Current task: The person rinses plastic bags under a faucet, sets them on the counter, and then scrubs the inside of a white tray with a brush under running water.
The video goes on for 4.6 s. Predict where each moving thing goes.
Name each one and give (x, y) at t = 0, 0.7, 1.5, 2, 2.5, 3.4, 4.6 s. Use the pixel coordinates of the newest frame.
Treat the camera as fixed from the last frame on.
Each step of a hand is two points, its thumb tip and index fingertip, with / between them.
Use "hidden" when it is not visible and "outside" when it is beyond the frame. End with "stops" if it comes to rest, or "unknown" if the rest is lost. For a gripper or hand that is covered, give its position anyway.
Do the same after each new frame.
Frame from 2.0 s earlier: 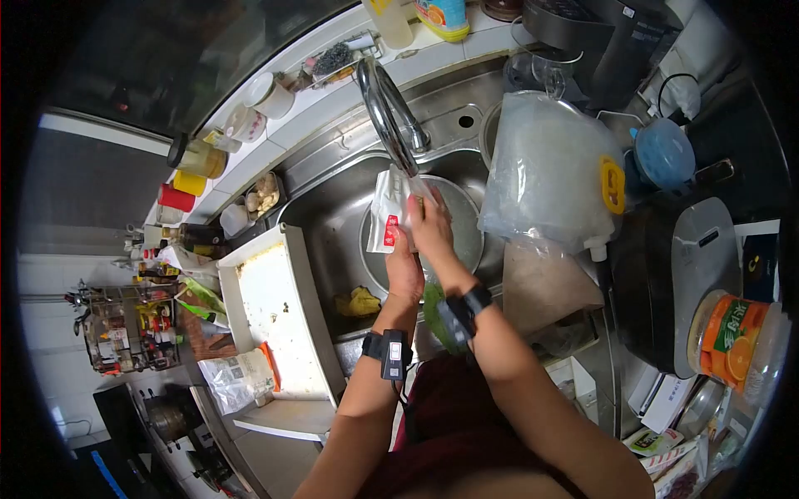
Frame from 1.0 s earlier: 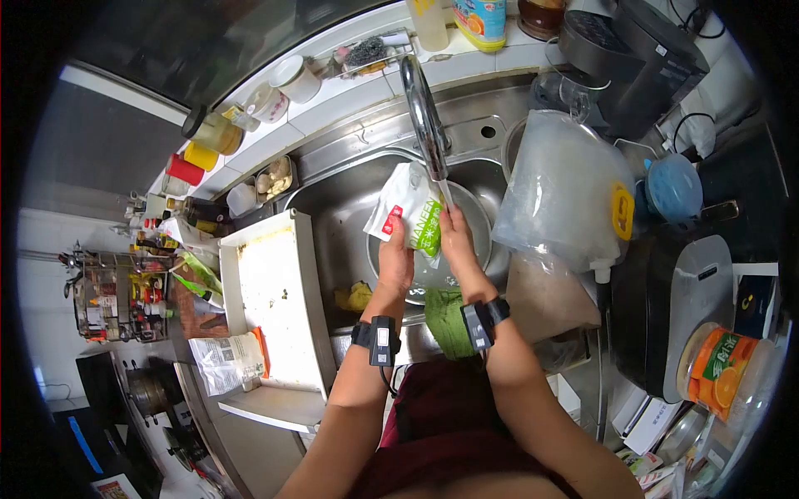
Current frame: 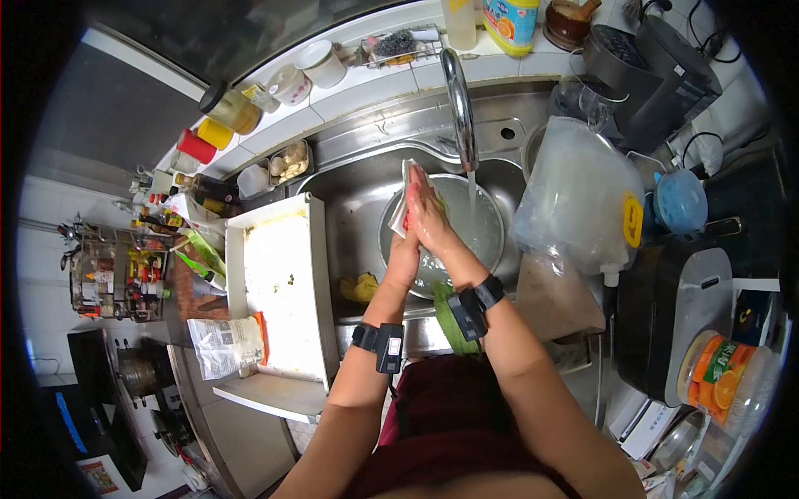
white and green cornstarch bag: (404, 205) (394, 192) (427, 236) (432, 246) (415, 230) (414, 206) (428, 191)
left hand: (413, 218)/(409, 201) (436, 235)/(399, 194) (407, 213)/(426, 212) (418, 221)/(437, 216) (389, 212)/(411, 206) (381, 198)/(403, 183) (396, 183)/(413, 169)
right hand: (407, 189)/(413, 167) (398, 213)/(407, 192) (453, 179)/(445, 184) (441, 188)/(442, 182) (483, 202)/(468, 198) (458, 204)/(429, 203) (467, 215)/(449, 218)

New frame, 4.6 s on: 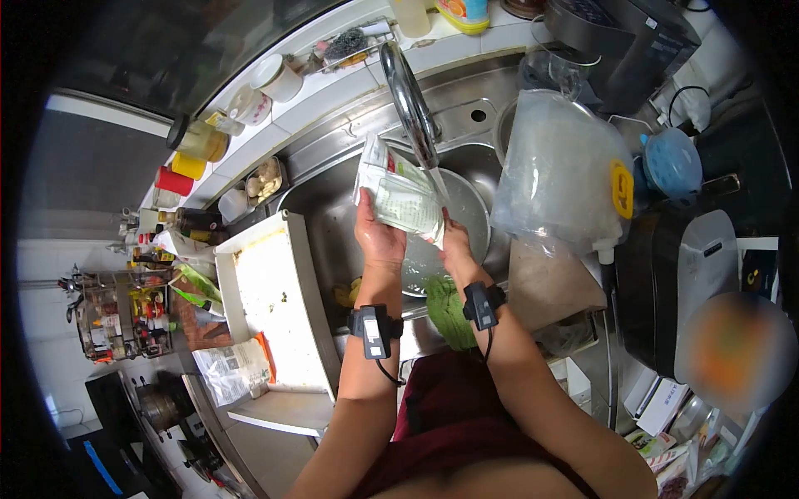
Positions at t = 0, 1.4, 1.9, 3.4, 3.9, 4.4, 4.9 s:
white and green cornstarch bag: (399, 191) (508, 203) (473, 180) (368, 244) (378, 247) (396, 239) (408, 228)
left hand: (360, 191)/(377, 172) (441, 165)/(460, 172) (431, 179)/(445, 177) (345, 258)/(369, 244) (341, 254)/(365, 236) (356, 246)/(379, 230) unknown
right hand: (446, 207)/(429, 213) (503, 233)/(506, 220) (475, 203)/(475, 190) (344, 219)/(359, 193) (394, 194)/(387, 197) (442, 181)/(430, 187) (444, 190)/(443, 196)

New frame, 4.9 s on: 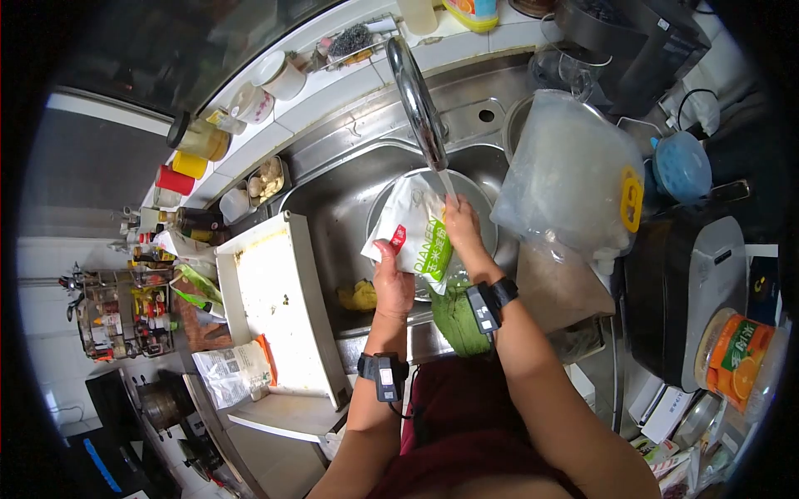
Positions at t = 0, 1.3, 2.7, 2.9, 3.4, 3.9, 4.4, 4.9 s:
white and green cornstarch bag: (413, 232) (429, 219) (437, 219) (430, 229) (370, 255) (371, 259) (336, 259) (275, 290)
right hand: (451, 193)/(450, 199) (478, 195)/(473, 189) (485, 242)/(483, 209) (475, 239)/(469, 210) (392, 187)/(402, 160) (387, 159)/(407, 132) (338, 322)/(306, 280) (206, 335)/(213, 324)

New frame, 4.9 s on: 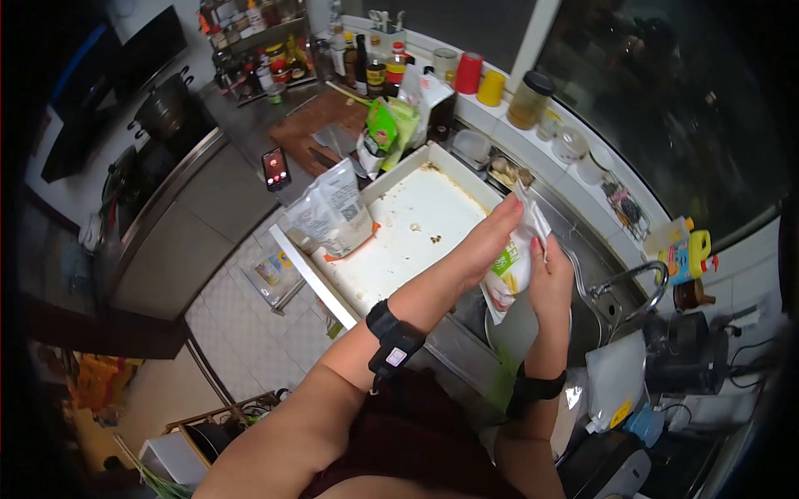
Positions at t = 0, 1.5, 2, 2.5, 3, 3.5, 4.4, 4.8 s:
white and green cornstarch bag: (514, 256) (362, 142) stops
white and orange bag with cartoon figure: (332, 213) (340, 211) (394, 199) (501, 236) (545, 280) (542, 293) (541, 296) (540, 308)
left hand: (517, 206)/(511, 196) (320, 190)/(316, 181) (381, 171)/(388, 159) (486, 205)/(508, 207) (564, 276)/(563, 274) (558, 284)/(555, 285) (558, 291)/(557, 295) (559, 301)/(557, 305)
right hand: (537, 240)/(534, 238) (392, 210)/(388, 205) (453, 237)/(424, 231) (548, 291)/(529, 259) (587, 334)/(571, 311) (591, 325)/(592, 324) (583, 294)/(588, 292) (574, 331)/(574, 330)

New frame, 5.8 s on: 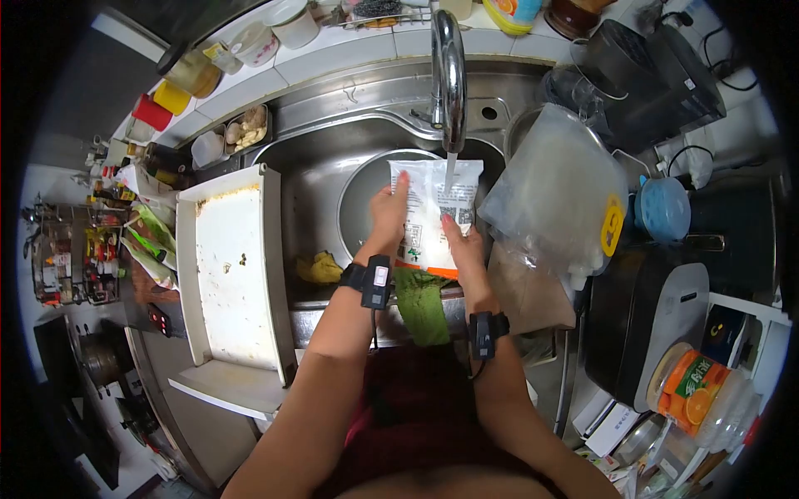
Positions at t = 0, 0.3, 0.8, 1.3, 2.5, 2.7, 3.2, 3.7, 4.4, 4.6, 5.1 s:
white and orange bag with cartoon figure: (433, 215) (448, 210) (446, 199) (442, 196) (411, 208) (412, 212) (422, 214) (413, 218) (410, 213) (414, 204) (436, 217)
left hand: (405, 175)/(411, 184) (434, 188)/(416, 168) (413, 205)/(411, 212) (383, 213)/(402, 219) (402, 201)/(395, 197) (393, 197)/(394, 198) (401, 202)/(403, 202) (383, 177)/(384, 187) (429, 229)/(433, 225) (422, 238)/(427, 220) (411, 194)/(405, 176)
right hand: (447, 217)/(445, 220) (452, 219)/(454, 220) (454, 204)/(453, 204) (458, 197)/(460, 199) (417, 220)/(421, 222) (418, 214)/(433, 211) (461, 173)/(442, 188) (446, 184)/(434, 193) (451, 191)/(434, 188) (451, 193)/(434, 186) (457, 200)/(440, 193)

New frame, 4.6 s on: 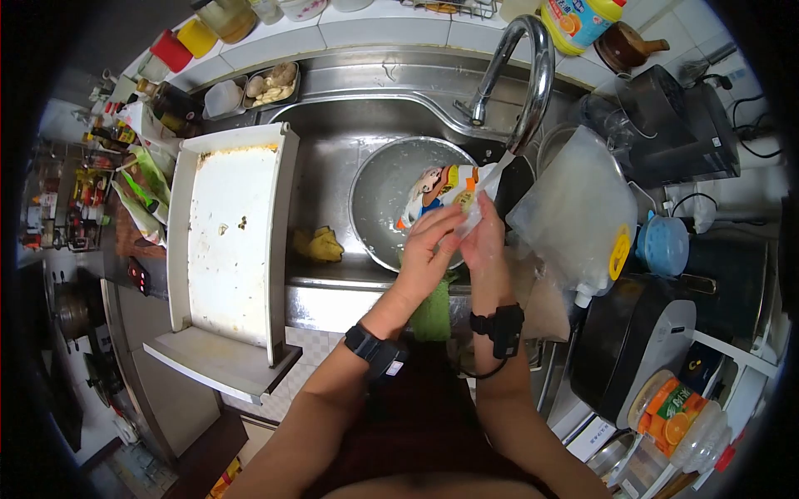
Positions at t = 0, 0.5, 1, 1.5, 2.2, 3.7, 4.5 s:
white and orange bag with cartoon figure: (449, 196) (464, 213) (457, 223) (455, 218) (459, 221) (435, 193) (435, 168)
left hand: (458, 232)/(463, 215) (442, 185)/(435, 165) (472, 193)/(476, 177) (412, 189)/(425, 209) (421, 196)/(426, 200) (413, 168)/(443, 173) (383, 157)/(415, 142)
right hand: (485, 192)/(467, 182) (492, 200)/(472, 189) (486, 208)/(469, 196) (498, 209)/(481, 198) (486, 205)/(470, 197) (461, 168)/(491, 159) (486, 195)/(453, 183)

